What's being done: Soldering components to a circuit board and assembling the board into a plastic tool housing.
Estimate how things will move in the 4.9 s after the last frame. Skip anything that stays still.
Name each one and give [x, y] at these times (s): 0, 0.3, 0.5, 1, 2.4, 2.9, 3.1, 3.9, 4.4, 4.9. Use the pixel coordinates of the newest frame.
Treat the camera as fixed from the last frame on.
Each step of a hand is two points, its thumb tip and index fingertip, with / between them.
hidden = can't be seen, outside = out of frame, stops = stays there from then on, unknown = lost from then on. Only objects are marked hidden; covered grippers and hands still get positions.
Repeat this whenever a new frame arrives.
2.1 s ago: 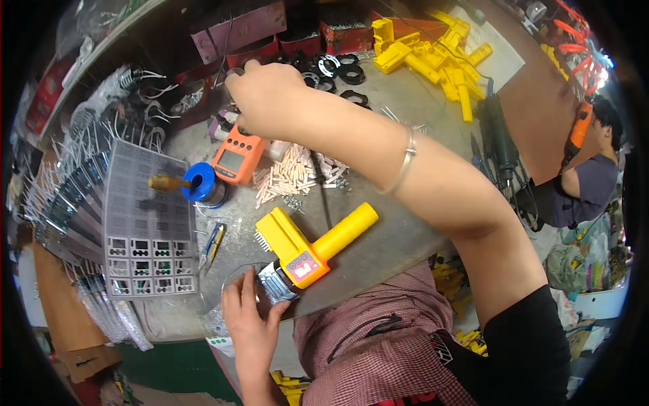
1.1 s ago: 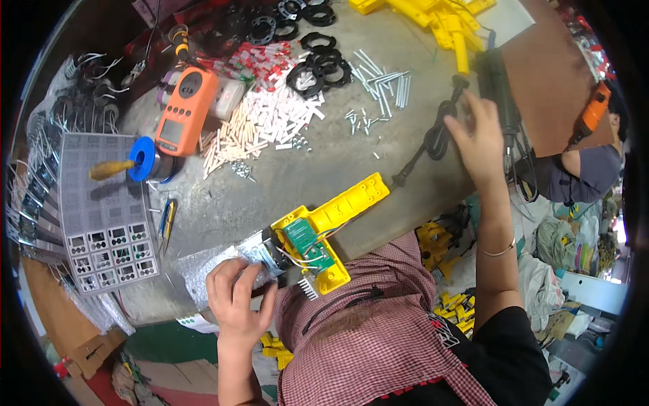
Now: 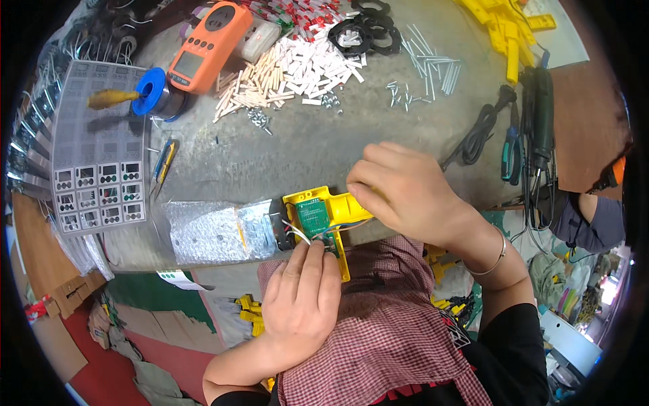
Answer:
green circuit board: [313, 219] [311, 222] [310, 213] [307, 208] [312, 223] [305, 216] [308, 215] [301, 215] [306, 216] [301, 213]
bundled black power cord: [477, 137] [477, 137] [477, 137] [477, 137] [477, 137] [477, 137] [477, 137] [477, 137] [477, 137] [492, 144]
left hand: [325, 276]/[330, 254] [324, 277]/[322, 253] [324, 272]/[328, 245] [328, 269]/[323, 246] [325, 267]/[329, 251] [321, 267]/[320, 248] [325, 266]/[323, 247] [320, 262]/[318, 246] [323, 257]/[328, 237] [325, 254]/[347, 208]
right hand: [357, 189]/[363, 184] [338, 223]/[333, 214] [322, 242]/[311, 233] [320, 235]/[301, 225] [378, 261]/[367, 253] [361, 301]/[347, 294] [396, 307]/[383, 299] [504, 275]/[490, 269] [444, 181]/[435, 165] [431, 193]/[429, 175]

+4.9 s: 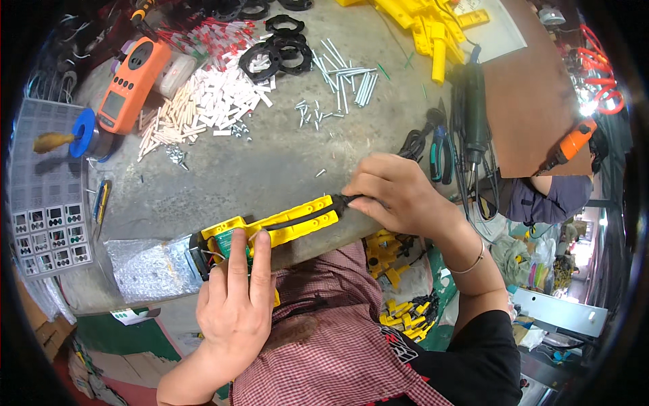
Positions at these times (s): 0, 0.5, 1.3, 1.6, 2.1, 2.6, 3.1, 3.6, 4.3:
yellow tool body with bubble-wrapped heating plate: [210, 252] [210, 251] [211, 252] [212, 255] [214, 246] [219, 246] [216, 255] [206, 235] [198, 242]
bundled black power cord: [411, 148] [412, 151] [396, 166] stops
yellow plastic housing cover: hidden hidden outside outside [416, 202] [317, 248] [250, 256] [228, 226] [205, 262]
left hand: [257, 281]/[264, 235] [265, 276]/[272, 225] [263, 281]/[276, 232] [264, 277]/[275, 234] [266, 268]/[282, 222] [270, 271]/[279, 231] [253, 316]/[233, 288] [244, 294]/[225, 265] [188, 273]/[144, 231]
right hand: [354, 208]/[348, 190] [349, 214]/[348, 198] [374, 11]/outside [378, 14]/outside [350, 214]/[344, 170] [299, 246]/[288, 204] [284, 243]/[261, 215] [250, 303]/[246, 290] [280, 314]/[235, 232]

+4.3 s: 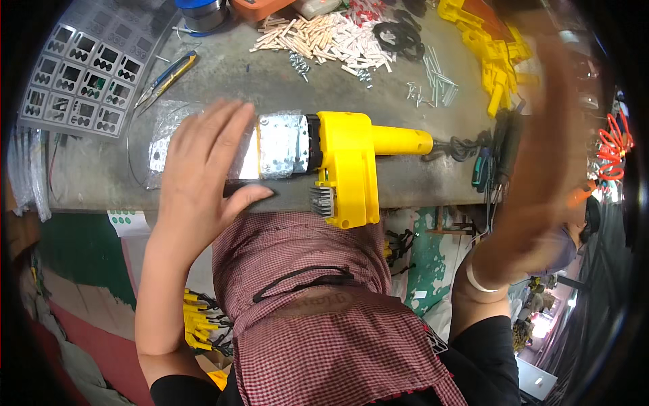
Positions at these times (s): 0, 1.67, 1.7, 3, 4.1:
yellow tool body with bubble-wrapped heating plate: [314, 144] [305, 152] [305, 153] [312, 154] [324, 150]
yellow plastic housing cover: [348, 157] [337, 168] [337, 168] [334, 175] [328, 175]
left hand: [257, 183]/[249, 109] [317, 129]/[312, 125] [316, 129]/[310, 124] [392, 103]/[403, 98] [324, 129]/[344, 124]
right hand: [406, 228]/[424, 132] [368, 122]/[375, 151] [362, 121]/[372, 152] [428, 115]/[432, 109] [428, 171]/[423, 162]

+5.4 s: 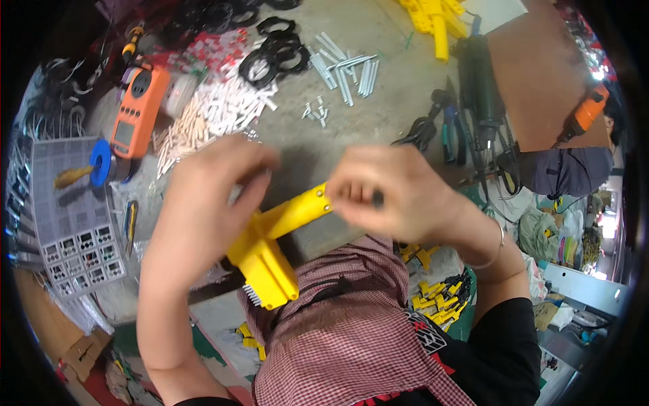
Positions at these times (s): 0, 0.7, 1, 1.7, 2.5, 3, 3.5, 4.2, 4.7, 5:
yellow tool body with bubble-wrapped heating plate: [233, 254] [233, 254] [233, 254] [233, 254] [233, 254] [268, 261] [264, 257] [230, 242] [236, 244] [230, 242]
yellow plastic housing cover: [260, 252] [260, 252] [260, 252] [260, 252] [260, 252] [269, 265] [273, 258] [323, 200] [255, 230] [244, 229]
dark green electric screwdriver: [483, 83] [483, 83] [483, 83] [483, 83] [483, 83] [483, 83] [482, 81] [476, 146] [348, 203] [400, 218]
long silver screw: hidden hidden hidden [352, 73] [289, 243] hidden hidden hidden hidden hidden
left hand: [258, 180]/[262, 168] [279, 311]/[272, 306] [274, 309]/[264, 305] [249, 284]/[246, 276] [252, 207]/[275, 174] [275, 217]/[297, 191] [276, 214]/[261, 214] [315, 223]/[309, 194] [314, 220]/[311, 207] [316, 221]/[311, 195]
right hand: [342, 204]/[340, 193] [300, 306]/[306, 288] [368, 82]/[365, 70] [323, 85]/[320, 70] [311, 245]/[313, 239] [278, 256]/[286, 249] [475, 105]/[503, 83] [482, 182]/[393, 68] [365, 292]/[351, 157] [403, 273]/[367, 118]

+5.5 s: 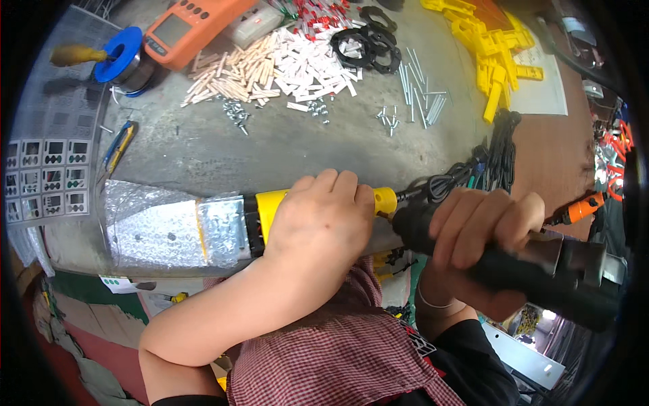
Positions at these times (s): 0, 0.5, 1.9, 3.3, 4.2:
yellow tool body with bubble-wrapped heating plate: [253, 225] [269, 215] [267, 184] [273, 230] [267, 235]
yellow plastic housing cover: [271, 210] [301, 212] [303, 179] [307, 231] [301, 239]
dark green electric screwdriver: [502, 264] [500, 245] outside [485, 199] [450, 186]
left hand: [349, 229]/[359, 198] [310, 282]/[325, 260] [312, 244]/[334, 224] [278, 268]/[267, 186] [278, 270]/[273, 199]
right hand: [513, 300]/[489, 176] [481, 378]/[384, 68] outside/[348, 381] [539, 190]/[521, 159] [496, 176]/[473, 154]

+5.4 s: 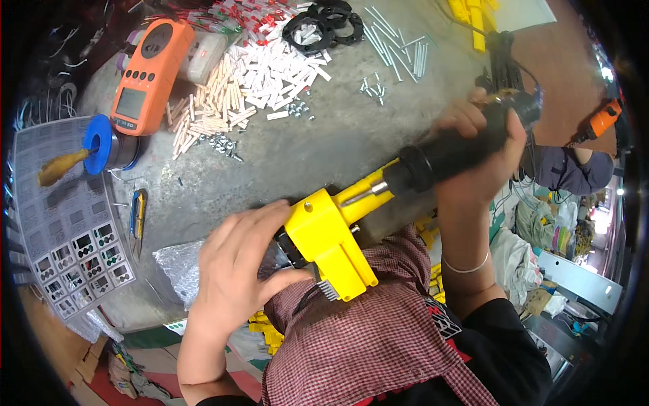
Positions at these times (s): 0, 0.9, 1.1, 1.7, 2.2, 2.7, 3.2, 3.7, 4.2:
yellow tool body with bubble-wrapped heating plate: [292, 244] [291, 241] [292, 243] [288, 244] [271, 244] [274, 227] [269, 236] [276, 246] [278, 244]
yellow plastic housing cover: [327, 236] [325, 233] [326, 234] [322, 236] [312, 237] [298, 233] [309, 232] [315, 239] [317, 240]
dark green electric screwdriver: [467, 145] [459, 176] [460, 179] [465, 184] [525, 85] [517, 83] stops
orange pneumatic screwdriver: [603, 120] [603, 120] [603, 120] [603, 120] [603, 120] [608, 119] hidden [468, 138] [462, 138]
left hand: [311, 280]/[283, 212] [313, 267]/[266, 215] [317, 268]/[267, 216] [309, 263]/[266, 217] [296, 262]/[253, 217] [283, 263]/[242, 221] [296, 260]/[253, 211] [303, 268]/[258, 220] [305, 267]/[258, 224]
right hand: [517, 116]/[480, 97] [516, 152]/[490, 136] [521, 156]/[495, 140] [527, 160]/[500, 145] [527, 91]/[524, 70] [578, 109]/[595, 118] unknown

